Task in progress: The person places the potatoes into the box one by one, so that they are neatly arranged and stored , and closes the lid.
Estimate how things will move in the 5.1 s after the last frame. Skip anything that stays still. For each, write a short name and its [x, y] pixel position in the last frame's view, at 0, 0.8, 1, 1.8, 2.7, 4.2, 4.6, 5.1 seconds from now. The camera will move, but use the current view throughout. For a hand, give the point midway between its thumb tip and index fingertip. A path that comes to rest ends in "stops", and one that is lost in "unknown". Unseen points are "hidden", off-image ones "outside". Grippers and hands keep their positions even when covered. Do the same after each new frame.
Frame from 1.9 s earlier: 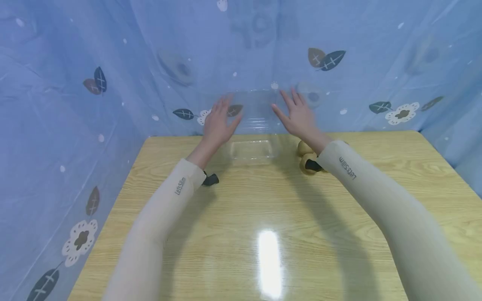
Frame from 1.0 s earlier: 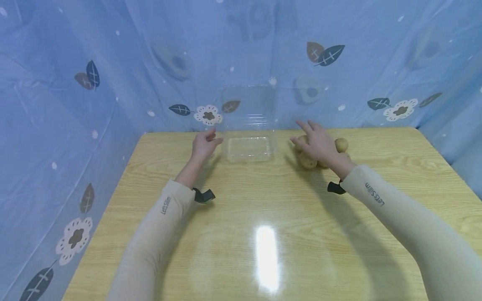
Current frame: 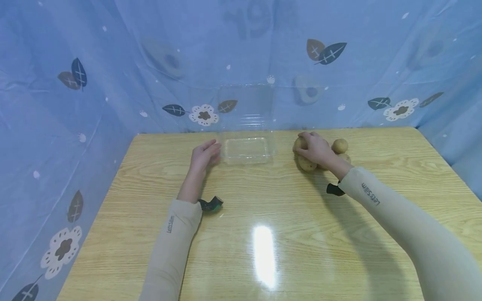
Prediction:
large round potato: [300, 145] [294, 136] [291, 132] [251, 135] [231, 139] stops
right hand: [300, 142] [293, 134] [289, 131] [248, 134] [229, 138] [240, 132] [260, 132] [299, 132]

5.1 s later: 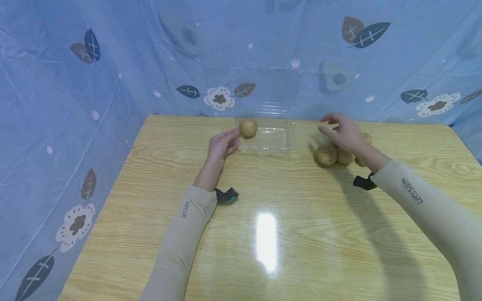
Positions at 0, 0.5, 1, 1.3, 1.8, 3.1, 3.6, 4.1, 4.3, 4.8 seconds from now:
small dark brown potato: [341, 139] [341, 138] [339, 138] [335, 138] [330, 126] [268, 128] [265, 129] stops
right hand: [322, 124] [338, 133] [338, 134] [334, 133] [329, 122] [267, 127] [264, 126] stops

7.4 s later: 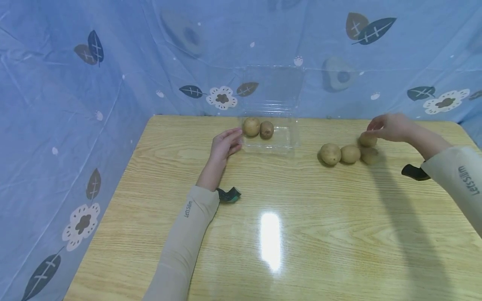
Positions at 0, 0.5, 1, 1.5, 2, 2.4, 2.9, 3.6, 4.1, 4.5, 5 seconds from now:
small tan potato: [368, 140] [366, 139] [366, 139] [356, 125] [299, 119] [283, 123] [279, 127] stops
right hand: [369, 132] [366, 135] [364, 137] [352, 124] [296, 119] [281, 124] [279, 128] [279, 121] [298, 126] [326, 134] [329, 148]

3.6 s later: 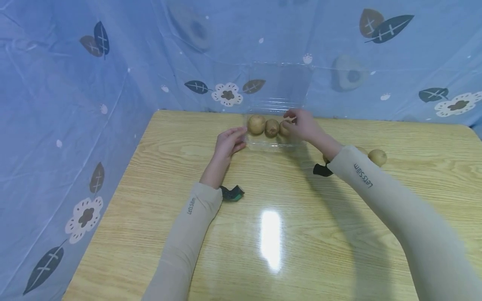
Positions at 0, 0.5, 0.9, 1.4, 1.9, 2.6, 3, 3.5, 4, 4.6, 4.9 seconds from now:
large yellowish potato: [337, 156] [337, 156] [337, 156] [336, 155] [336, 154] [332, 155] [332, 154] [331, 135] [292, 130] [259, 129] [256, 129]
right hand: [286, 120] [306, 125] [334, 135] [337, 149] [336, 153] [330, 156] [329, 156] [327, 136] [289, 129] [257, 130] [253, 129]

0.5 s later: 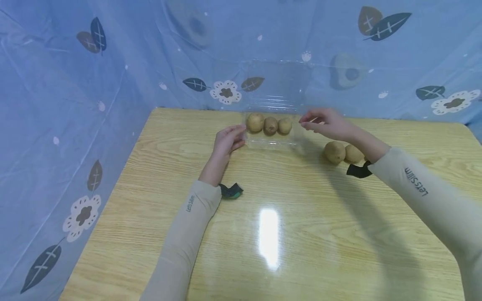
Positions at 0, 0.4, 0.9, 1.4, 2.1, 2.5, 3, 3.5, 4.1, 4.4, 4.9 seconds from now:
large yellowish potato: [334, 152] [334, 152] [334, 152] [334, 152] [331, 152] [331, 152] [329, 133] [291, 127] [258, 127] stops
right hand: [305, 123] [332, 132] [335, 147] [334, 151] [329, 154] [327, 153] [325, 134] [288, 127] [256, 127] [252, 127] [250, 126]

